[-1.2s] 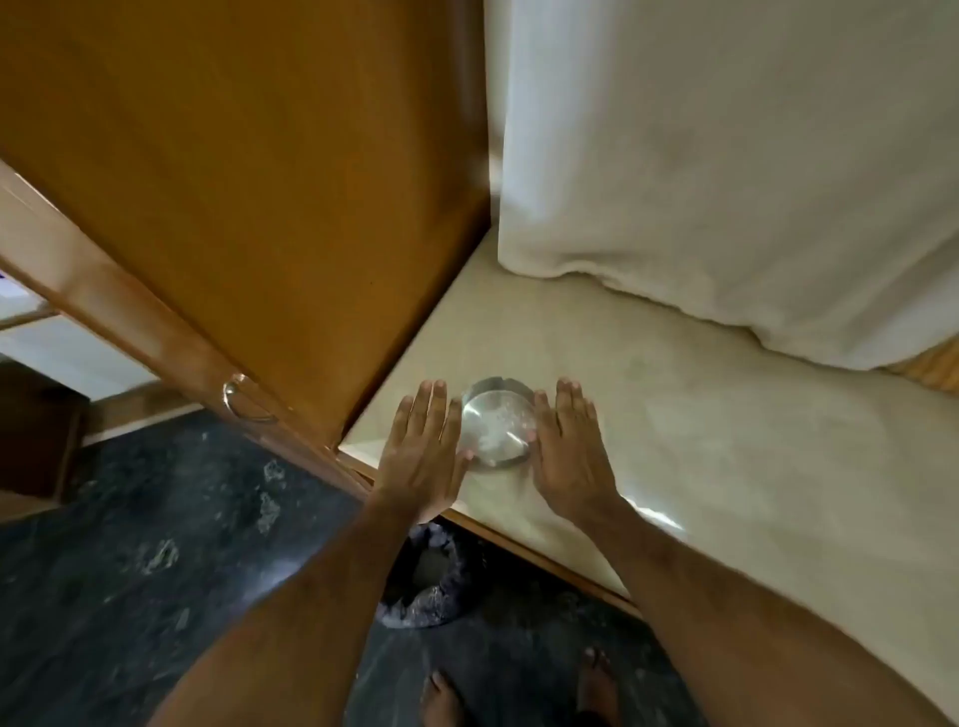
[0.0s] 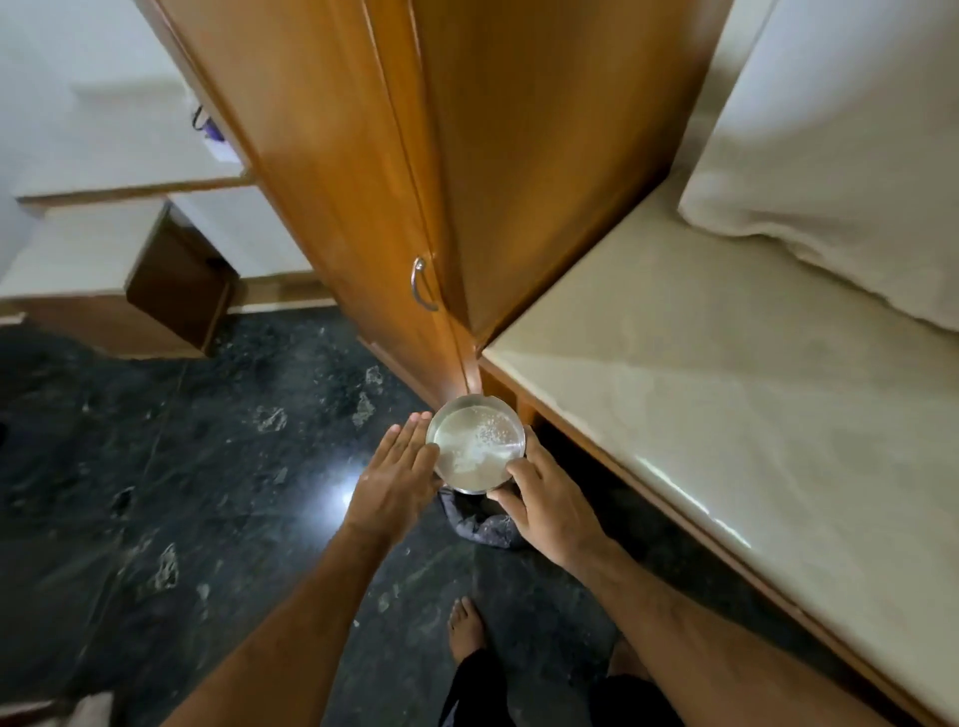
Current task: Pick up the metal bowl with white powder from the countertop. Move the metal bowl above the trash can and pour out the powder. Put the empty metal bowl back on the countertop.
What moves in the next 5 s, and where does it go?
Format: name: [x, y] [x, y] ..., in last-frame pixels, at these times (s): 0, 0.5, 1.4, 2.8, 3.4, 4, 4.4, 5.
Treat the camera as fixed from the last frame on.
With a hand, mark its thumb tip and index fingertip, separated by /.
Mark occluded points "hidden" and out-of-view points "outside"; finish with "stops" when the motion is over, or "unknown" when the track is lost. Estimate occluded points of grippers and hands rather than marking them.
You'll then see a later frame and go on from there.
round metal bowl: [477, 444] [499, 502] [492, 485] [493, 490] [503, 478] [503, 482] [488, 466] [583, 323]
left hand: [438, 489]/[430, 454] [469, 533]/[468, 503] [465, 460]/[476, 479] [469, 472]/[478, 483] [476, 466]/[488, 475] [487, 487]/[487, 482] [452, 466]/[461, 452] [524, 298]/[542, 285]
right hand: [494, 501]/[512, 480] [512, 542]/[524, 521] [504, 476]/[513, 470] [473, 508]/[486, 453] [481, 524]/[493, 479] [519, 477]/[515, 477] [517, 471]/[507, 456] [645, 336]/[610, 324]

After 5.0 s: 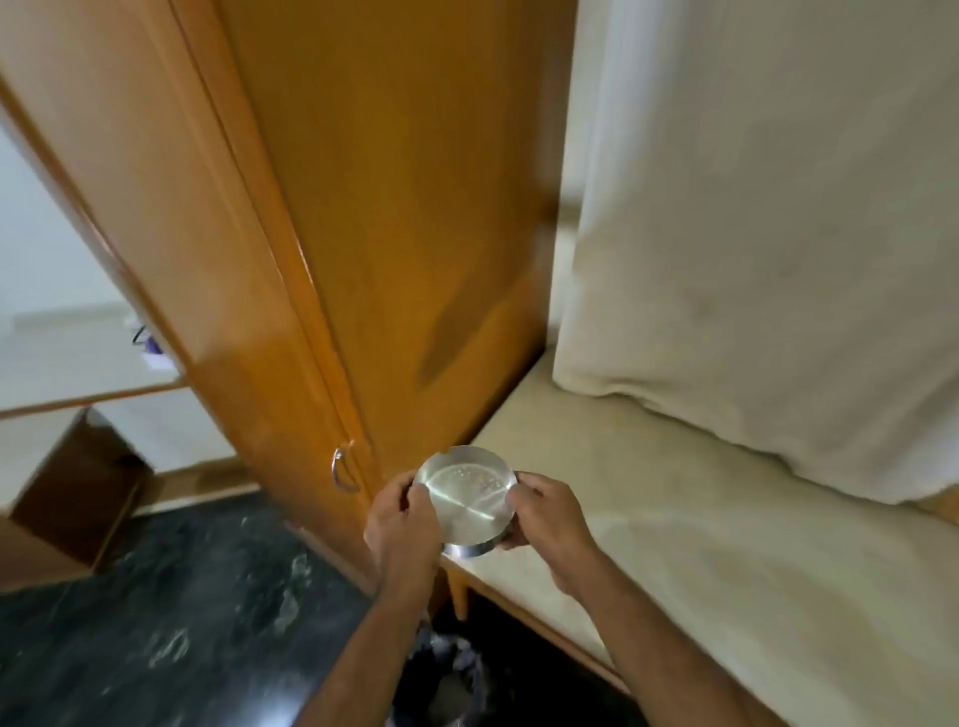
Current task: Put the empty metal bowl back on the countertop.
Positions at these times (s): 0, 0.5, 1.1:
round metal bowl: [466, 499] [545, 484] [539, 507]
left hand: [415, 486]/[430, 473] [497, 484]/[511, 491] [500, 497]/[509, 503]
right hand: [514, 502]/[487, 496] [588, 492]/[577, 498] [585, 516]/[575, 520]

